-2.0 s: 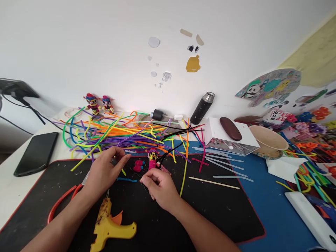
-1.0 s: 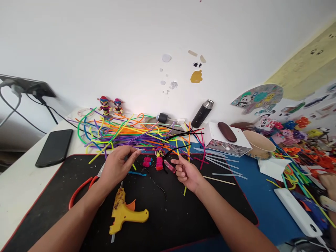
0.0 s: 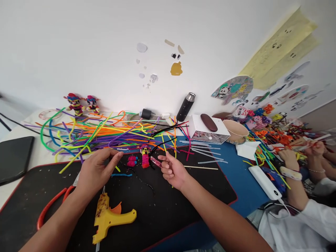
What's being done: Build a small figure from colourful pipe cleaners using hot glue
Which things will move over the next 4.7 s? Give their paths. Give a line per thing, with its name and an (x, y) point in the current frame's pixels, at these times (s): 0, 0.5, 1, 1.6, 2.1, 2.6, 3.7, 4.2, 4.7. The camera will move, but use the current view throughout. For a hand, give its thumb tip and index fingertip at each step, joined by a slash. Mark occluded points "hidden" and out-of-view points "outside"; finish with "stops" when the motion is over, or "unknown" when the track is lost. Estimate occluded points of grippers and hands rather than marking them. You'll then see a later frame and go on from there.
short yellow pipe cleaner: (171, 139) (171, 139) (171, 139) (171, 139) (170, 137) (180, 139) (133, 158) (131, 155) (130, 154)
left hand: (121, 153)/(118, 159) (121, 152)/(117, 158) (125, 155)/(121, 161) (129, 157)/(125, 162) (128, 157)/(125, 162) (127, 156)/(124, 162) (138, 164)/(139, 169) (132, 161)/(128, 170) (129, 158)/(123, 168)
right hand: (164, 150)/(160, 157) (165, 145)/(160, 152) (175, 140)/(175, 145) (173, 146)/(171, 147) (171, 144)/(170, 145) (180, 137)/(183, 141) (139, 151)/(141, 155) (139, 149)/(139, 153) (134, 154)/(135, 160)

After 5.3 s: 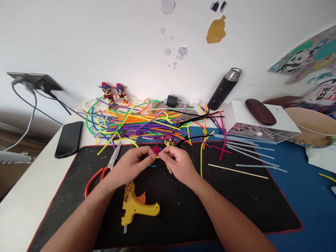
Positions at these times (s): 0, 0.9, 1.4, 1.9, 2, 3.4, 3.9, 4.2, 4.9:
yellow hot glue gun: (132, 205) (132, 205) (132, 205) (132, 205) (132, 205) (166, 144) (172, 148) stops
short yellow pipe cleaner: (158, 156) (156, 155) (153, 153) (146, 146) (144, 145) (139, 136) (148, 140) stops
left hand: (157, 154)/(151, 163) (155, 154)/(149, 161) (159, 159)/(159, 151) (150, 147)/(150, 150) (145, 141)/(146, 145) (143, 138)/(141, 138) (151, 145)/(146, 141) stops
right hand: (158, 153)/(160, 159) (160, 154)/(162, 161) (160, 153)/(161, 160) (149, 167)/(151, 171) (142, 177)/(145, 178) (159, 148)/(158, 155) (164, 151)/(170, 173) stops

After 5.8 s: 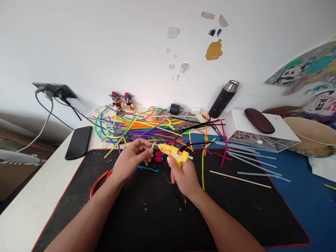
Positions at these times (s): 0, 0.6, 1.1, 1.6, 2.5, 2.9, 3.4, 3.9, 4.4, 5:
yellow hot glue gun: (174, 153) (175, 153) (174, 154) (174, 153) (175, 154) (175, 154) (173, 155) (176, 153) (176, 153) (167, 160)
short yellow pipe cleaner: (153, 145) (154, 145) (153, 145) (153, 146) (154, 146) (153, 146) (154, 145) (153, 146) (153, 146) (132, 133)
left hand: (154, 149)/(150, 146) (155, 149)/(150, 146) (155, 149)/(150, 146) (154, 149)/(149, 146) (156, 150)/(150, 147) (155, 150)/(150, 147) (155, 149)/(150, 146) (155, 149)/(150, 147) (155, 150)/(150, 147) (135, 137)/(132, 133)
right hand: (168, 156)/(173, 179) (169, 155)/(174, 177) (167, 156)/(174, 179) (168, 156)/(174, 179) (168, 156)/(175, 178) (168, 156)/(174, 176) (166, 157)/(173, 178) (168, 156)/(174, 177) (168, 155)/(172, 175) (159, 165)/(162, 173)

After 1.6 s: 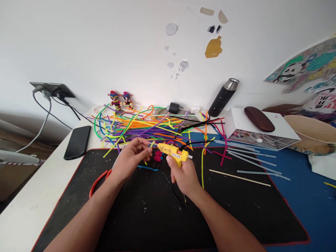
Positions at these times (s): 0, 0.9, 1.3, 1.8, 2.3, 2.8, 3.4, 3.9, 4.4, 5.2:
yellow hot glue gun: (174, 153) (174, 153) (174, 153) (172, 154) (175, 152) (175, 152) (166, 159) (138, 192) (132, 203) (132, 203)
short yellow pipe cleaner: (152, 145) (153, 145) (152, 145) (153, 144) (152, 145) (152, 145) (131, 132) (136, 142) (143, 159) (163, 152)
left hand: (154, 148)/(149, 145) (155, 149)/(149, 146) (154, 149)/(150, 146) (154, 148)/(149, 146) (154, 149)/(149, 146) (154, 149)/(150, 146) (134, 136)/(130, 133) (137, 141)/(137, 143) (144, 160)/(145, 159) (147, 148)/(151, 145)
right hand: (167, 156)/(173, 178) (167, 155)/(174, 177) (167, 155)/(173, 175) (165, 157)/(173, 177) (167, 155)/(173, 176) (167, 154)/(172, 174) (158, 164)/(162, 172) (136, 207)/(144, 191) (149, 164)/(147, 172) (164, 158)/(163, 166)

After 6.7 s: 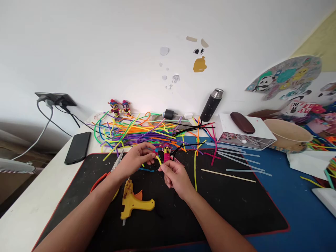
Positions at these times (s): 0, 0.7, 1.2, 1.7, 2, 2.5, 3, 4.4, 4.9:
pink and blue pipe cleaner figure part: (155, 151) (154, 152) (156, 155) (157, 155) (157, 155) (157, 156) (157, 156) (158, 160) (157, 161)
left hand: (158, 154)/(155, 151) (157, 154)/(157, 152) (159, 156)/(160, 154) (160, 157)/(160, 155) stops

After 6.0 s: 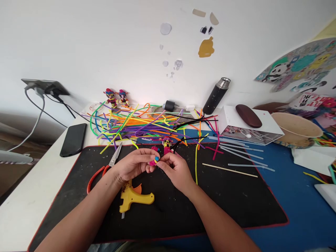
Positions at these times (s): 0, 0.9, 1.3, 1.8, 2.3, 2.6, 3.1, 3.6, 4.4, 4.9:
short yellow pipe cleaner: (156, 161) (156, 159) (156, 160) (155, 164) (157, 167) (157, 166) hidden hidden (158, 158) (162, 155)
pink and blue pipe cleaner figure part: (154, 161) (153, 158) (153, 160) (155, 163) (156, 166) (157, 165) (158, 168) (158, 168) (156, 163) (158, 159)
left hand: (157, 158)/(159, 156) (155, 154)/(157, 154) (156, 156)/(157, 155) (157, 161)/(159, 159) (159, 163)/(157, 164) (158, 164)/(156, 165) (159, 168)/(157, 167) (159, 168)/(157, 165) (161, 160)/(157, 160) (163, 166)/(162, 157)

